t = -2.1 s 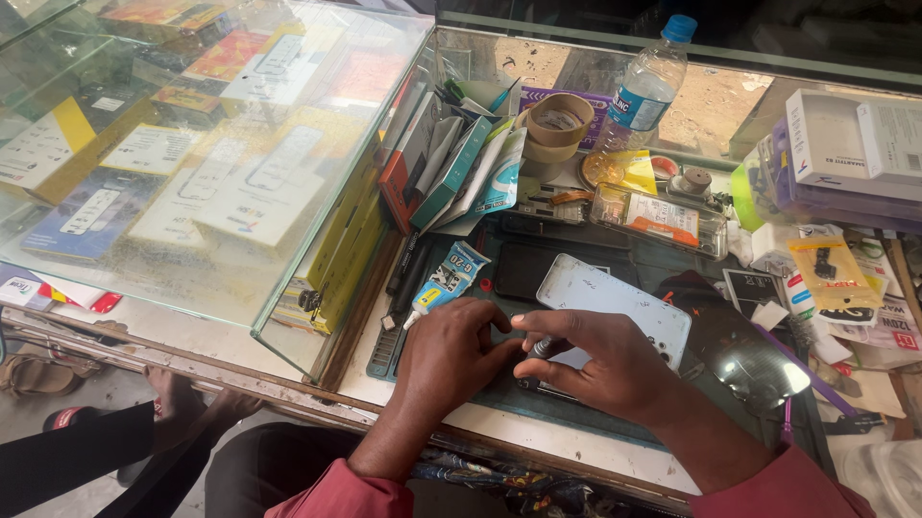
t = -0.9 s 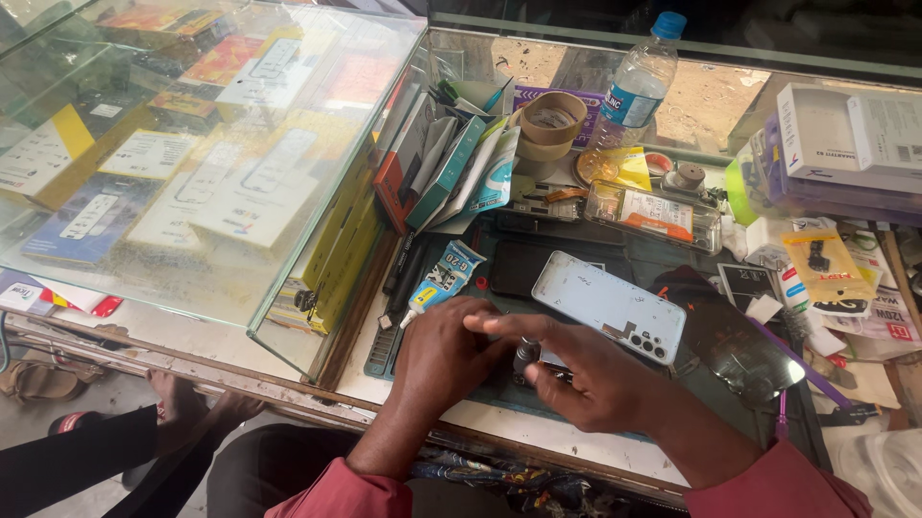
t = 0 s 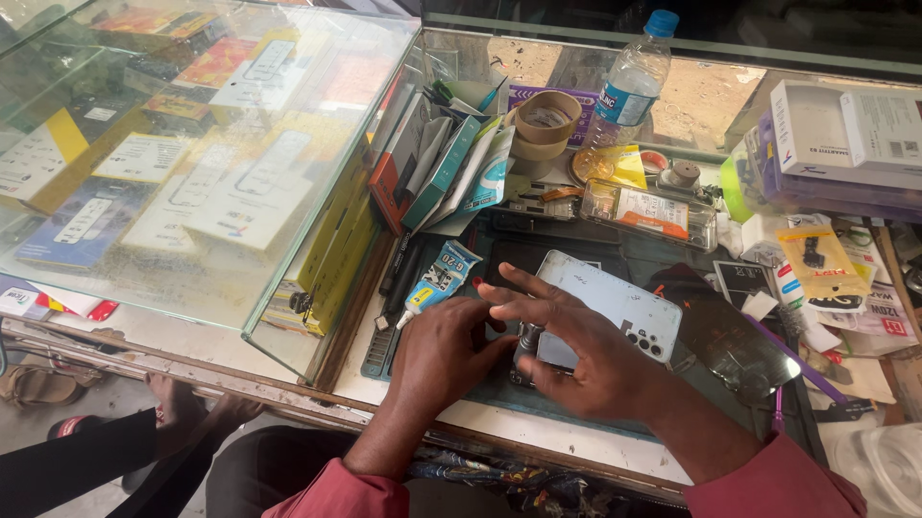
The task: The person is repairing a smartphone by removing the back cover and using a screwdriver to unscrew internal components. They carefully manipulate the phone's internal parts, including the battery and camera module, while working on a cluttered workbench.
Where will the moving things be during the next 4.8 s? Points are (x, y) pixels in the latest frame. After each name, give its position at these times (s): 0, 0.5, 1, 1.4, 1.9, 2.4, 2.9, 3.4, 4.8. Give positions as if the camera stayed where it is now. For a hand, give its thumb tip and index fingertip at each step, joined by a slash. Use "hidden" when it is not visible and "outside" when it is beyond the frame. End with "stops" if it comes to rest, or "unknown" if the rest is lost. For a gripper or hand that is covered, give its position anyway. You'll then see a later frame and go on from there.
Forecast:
gray precision screwdriver: (527, 342) (528, 344) (534, 345) (540, 329) (595, 265) (659, 239) (729, 362) hidden (707, 404)
opened black smartphone body: (558, 361) (564, 358) (570, 361) (584, 369) stops
left hand: (511, 344)/(491, 328) (506, 350)/(496, 340) (505, 389)/(506, 364) (509, 384)/(506, 372) (496, 332)/(494, 328) (494, 323)/(494, 317) (500, 330)/(496, 327) (503, 340)/(498, 335) (507, 342)/(500, 336)
right hand: (528, 365)/(494, 315) (514, 370)/(495, 314) (522, 378)/(503, 308) (538, 360)/(525, 274) (578, 282)/(607, 209) (649, 256)/(648, 202) (709, 378)/(718, 333) (671, 367)/(679, 361) (785, 322)/(795, 327)

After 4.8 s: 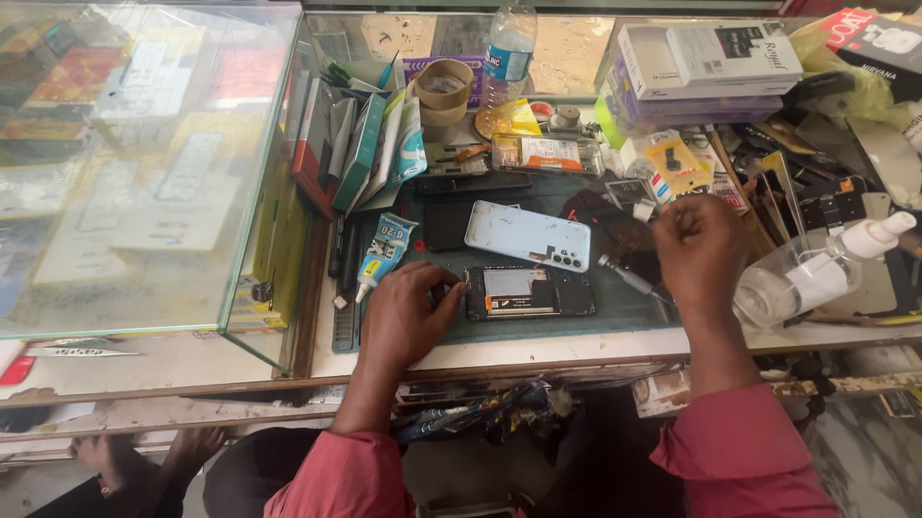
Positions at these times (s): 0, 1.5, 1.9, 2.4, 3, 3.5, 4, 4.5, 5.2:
thin metal pry tool: hidden (551, 386) (541, 386) (554, 395) (561, 397) (559, 403) (554, 407) (540, 416) (554, 406)
small black phone speaker module: (475, 294) (475, 294) (475, 294) (474, 301) (477, 313) (478, 315) stops
left hand: (460, 285)/(452, 282) (458, 298)/(472, 259) (473, 333)/(472, 260) (475, 331)/(470, 264) (481, 351)/(478, 277) (478, 359)/(476, 276) (478, 354)/(480, 285) (479, 354)/(481, 286) (472, 347)/(481, 286)
right hand: (665, 211)/(672, 213) (510, 360)/(517, 354) (502, 355)/(510, 353) (510, 367)/(523, 361) (518, 374)/(526, 364) (515, 372)/(524, 367) (511, 374)/(523, 372) (501, 379)/(514, 380) (509, 376)/(516, 370)

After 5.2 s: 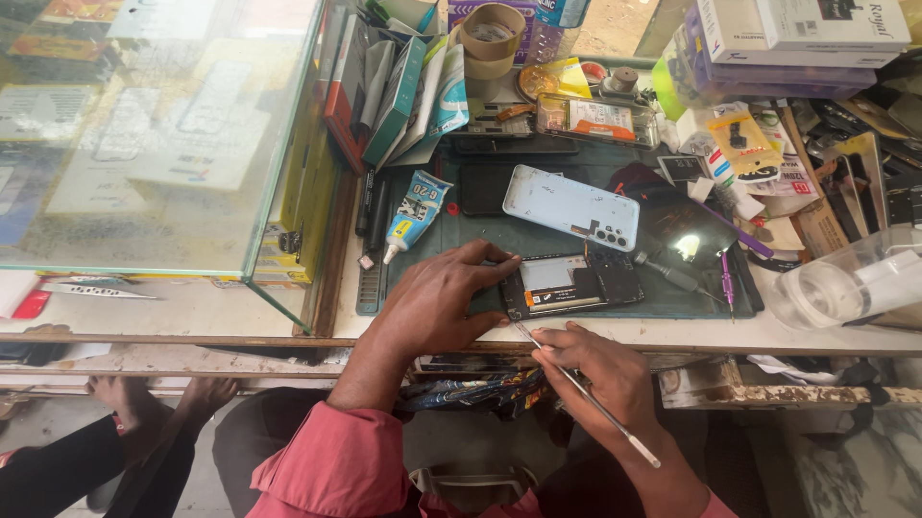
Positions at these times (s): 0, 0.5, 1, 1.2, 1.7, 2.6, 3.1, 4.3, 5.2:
thin metal pry tool: (586, 393) (568, 400) (570, 402) (572, 403) (553, 398) (581, 403) (581, 419) (589, 411) (587, 411)
left hand: (502, 323)/(517, 259) (503, 323)/(517, 261) (503, 326)/(515, 262) (505, 328)/(515, 262) (508, 330)/(522, 271) (520, 340)/(518, 267) (522, 332)/(519, 272) (521, 336)/(519, 271) (529, 337)/(521, 275)
right hand: (539, 357)/(548, 351) (528, 361)/(542, 361) (530, 363)/(543, 358) (530, 360)/(544, 358) (522, 358)/(534, 361) (543, 365)/(559, 364) (551, 374)/(552, 372) (550, 375)/(563, 383) (544, 369)/(558, 372)

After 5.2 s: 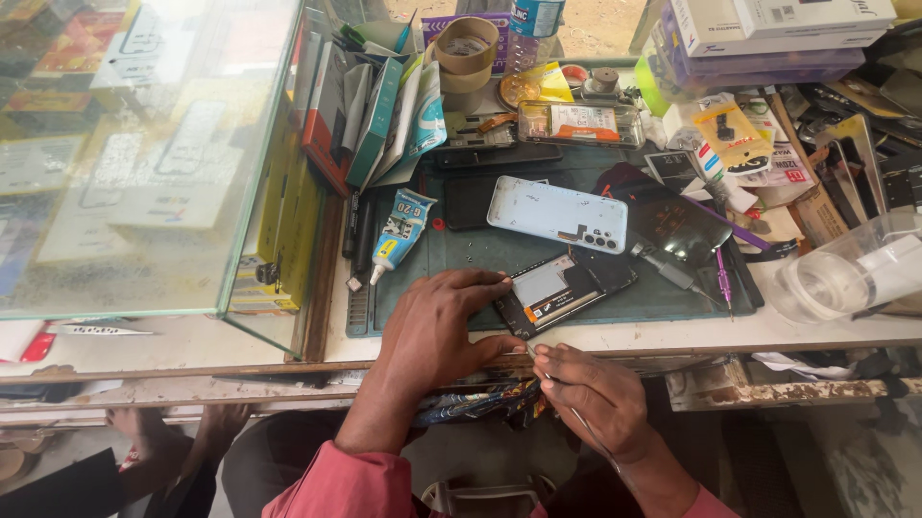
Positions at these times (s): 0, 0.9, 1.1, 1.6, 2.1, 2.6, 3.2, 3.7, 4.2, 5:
thin metal pry tool: (579, 419) (576, 415) (585, 419) (584, 420) (589, 420) (600, 418) (602, 402) (589, 398) stops
small black phone speaker module: (513, 315) (521, 311) (521, 313) (514, 319) (517, 316) (515, 313) (517, 309) (513, 297) (478, 278) (430, 270)
left hand: (517, 346)/(506, 285) (513, 343)/(510, 280) (518, 351)/(508, 281) (519, 355)/(508, 270) (524, 348)/(509, 272) (522, 349)/(510, 271) (524, 344)/(508, 269) (516, 318)/(504, 275) (481, 285)/(486, 271) (432, 273)/(433, 260)
right hand: (535, 378)/(547, 381) (533, 378)/(547, 382) (542, 375)/(556, 381) (541, 371)/(549, 369) (539, 362)/(553, 363) (544, 360)/(557, 357) (555, 359)/(567, 348) (547, 339)/(549, 319) stops

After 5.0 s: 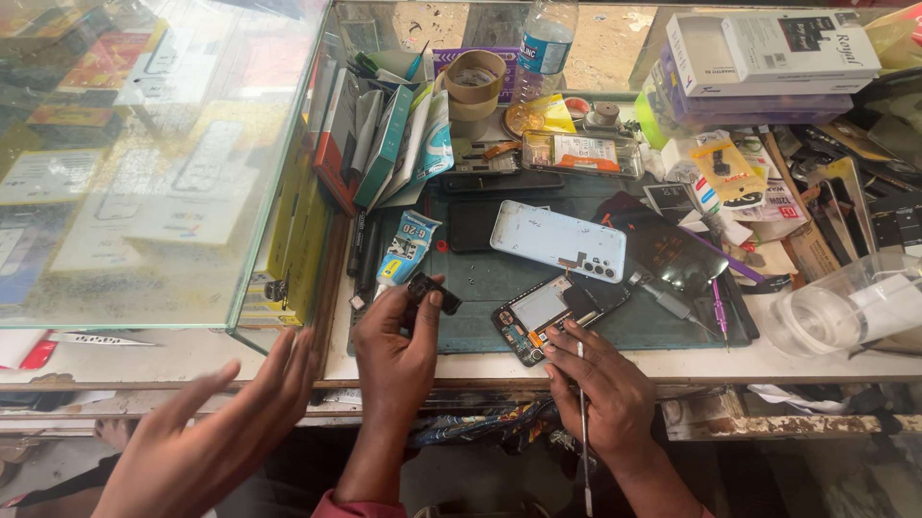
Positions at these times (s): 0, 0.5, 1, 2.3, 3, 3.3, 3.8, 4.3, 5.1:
thin metal pry tool: (583, 427) (583, 426) (582, 425) (638, 399) (655, 387) (650, 345) (657, 341) (661, 335) (632, 384)
left hand: (436, 296)/(437, 283) (439, 300)/(427, 257) (442, 302)/(425, 263) (513, 374)/(481, 305) (499, 362)/(474, 298) (500, 363)/(478, 296) (505, 366)/(479, 300) (504, 368)/(479, 303) (498, 364)/(475, 336)
right hand: (551, 364)/(551, 348) (551, 363)/(551, 348) (551, 364)/(550, 349) (605, 333)/(616, 318) (621, 321)/(633, 314) (611, 287)/(613, 272) (609, 283)/(614, 273) (620, 281)/(618, 263) (585, 313)/(581, 300)

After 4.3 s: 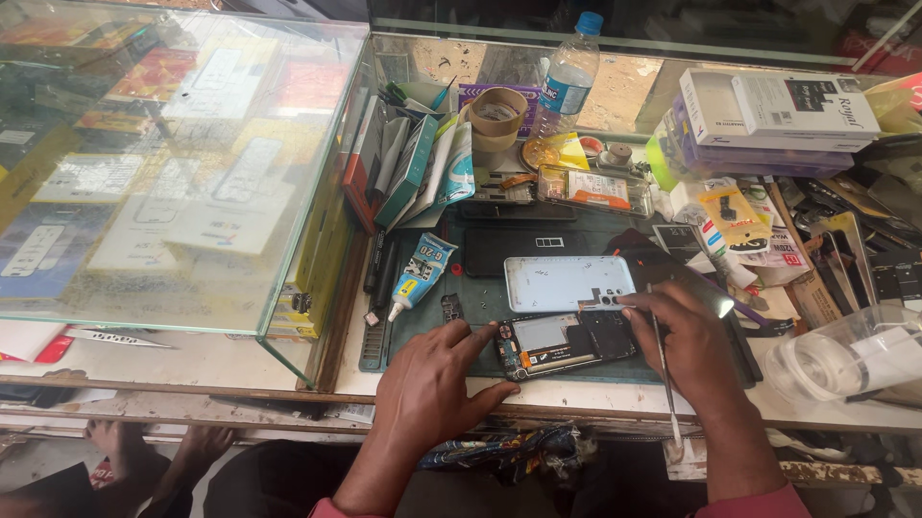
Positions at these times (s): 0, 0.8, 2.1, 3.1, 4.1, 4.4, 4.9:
thin metal pry tool: (664, 370) (635, 416) (629, 408) (645, 411) (663, 427) (659, 427) (643, 407)
left hand: (510, 391)/(489, 326) (505, 387)/(485, 358) (482, 369)/(483, 359) (482, 368)/(484, 356) (486, 365)/(483, 354) (491, 365)/(481, 357) (498, 371)/(485, 350)
right hand: (626, 314)/(625, 297) (592, 344)/(588, 330) (584, 338)/(581, 331) (612, 331)/(615, 324) (620, 334)/(606, 325) (617, 332)/(606, 324) (620, 327)/(618, 313)

